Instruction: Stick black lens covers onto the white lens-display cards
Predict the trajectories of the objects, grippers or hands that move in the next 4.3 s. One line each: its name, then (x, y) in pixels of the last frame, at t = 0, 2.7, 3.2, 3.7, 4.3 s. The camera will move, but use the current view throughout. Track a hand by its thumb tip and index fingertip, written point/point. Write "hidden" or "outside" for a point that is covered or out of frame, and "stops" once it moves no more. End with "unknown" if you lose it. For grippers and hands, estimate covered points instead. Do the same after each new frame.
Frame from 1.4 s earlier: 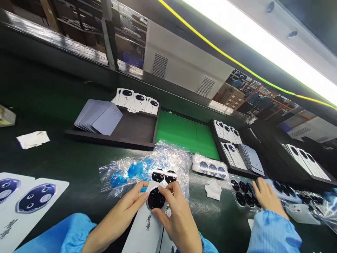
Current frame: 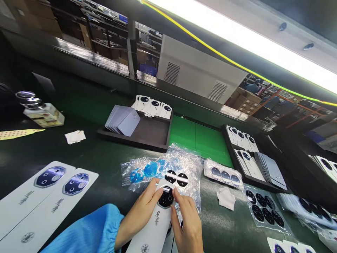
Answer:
white lens-display card: (156, 220) hidden (182, 251) (187, 243) outside
black lens cover: (166, 197) hidden (189, 238) (190, 240) outside
clear pump dispenser bottle: (43, 114) (43, 114) (131, 131) (181, 140) (213, 156)

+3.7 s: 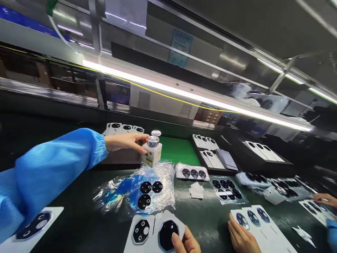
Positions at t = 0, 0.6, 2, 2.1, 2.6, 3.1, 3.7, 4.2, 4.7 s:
white lens-display card: (166, 239) (169, 247) outside outside outside outside outside (137, 249) (132, 249)
black lens cover: (168, 235) (172, 243) (152, 233) (149, 233) (142, 230) (142, 223) (145, 224) (146, 221) (141, 224)
clear pump dispenser bottle: (152, 152) (179, 157) hidden hidden hidden hidden hidden hidden hidden
left hand: (148, 153)/(152, 146) (186, 157)/(184, 154) (153, 212)/(151, 222) (156, 212)/(150, 223) (152, 215)/(142, 216) (149, 202)/(142, 214) (146, 228)/(150, 216) (146, 210)/(147, 221) (147, 206)/(141, 221)
right hand: (236, 229)/(232, 221) (239, 221)/(225, 215) (157, 225)/(153, 217) (157, 223)/(151, 219) (148, 237)/(144, 236) (148, 219)/(151, 232) (152, 220)/(152, 232) (153, 218)/(151, 219) (148, 224)/(145, 229)

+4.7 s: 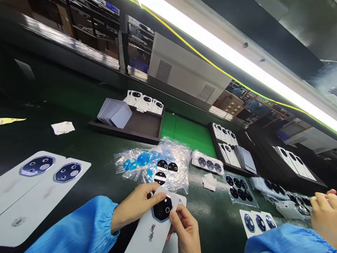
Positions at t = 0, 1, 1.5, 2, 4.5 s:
white lens-display card: (153, 228) (154, 207) (152, 204) (154, 205) (113, 107)
black lens cover: (162, 207) (160, 185) (158, 183) (160, 184) hidden
left hand: (170, 193)/(161, 203) (162, 179)/(163, 180) (161, 175)/(163, 178) (161, 183)/(162, 179) (122, 194)/(128, 198)
right hand: (171, 212)/(164, 211) (166, 206)/(161, 209) unknown

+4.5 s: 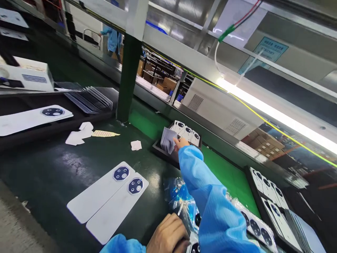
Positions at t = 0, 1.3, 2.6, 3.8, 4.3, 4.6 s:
black lens cover: hidden (201, 225) (200, 223) outside outside (227, 243)
left hand: (189, 237)/(184, 241) outside (191, 245)/(188, 241) unknown
right hand: (170, 137)/(172, 138) outside/(203, 251) (196, 236)/(200, 219) outside/(229, 249) outside/(233, 240) outside

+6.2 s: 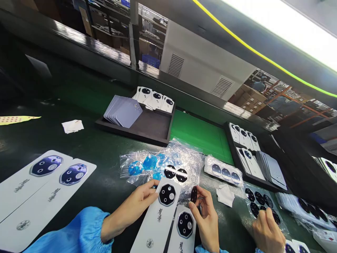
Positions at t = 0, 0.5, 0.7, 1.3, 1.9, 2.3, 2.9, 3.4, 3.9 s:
black lens cover: (194, 195) (192, 196) (192, 196) (191, 197) (192, 196) (191, 196) (168, 200) stops
left hand: (168, 189)/(168, 188) (169, 195)/(168, 189) (169, 197)/(168, 189) (168, 193)/(168, 188) (168, 197)/(167, 190) (168, 193)/(166, 188) stops
right hand: (192, 199)/(195, 186) (190, 200)/(193, 188) (190, 200)/(193, 187) (188, 200)/(192, 190) (190, 199)/(194, 187) (191, 198)/(194, 186) (170, 206)/(172, 189) (168, 205)/(169, 189) (168, 206)/(168, 190)

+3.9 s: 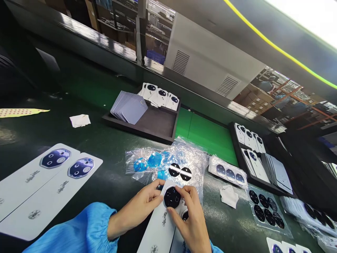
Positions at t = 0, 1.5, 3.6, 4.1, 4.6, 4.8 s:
white lens-display card: (163, 221) (154, 224) hidden hidden outside outside
black lens cover: (172, 197) (166, 201) hidden hidden outside (198, 241)
left hand: (172, 192)/(170, 186) (165, 189)/(165, 190) unknown
right hand: (173, 204)/(173, 188) (175, 211)/(176, 193) unknown

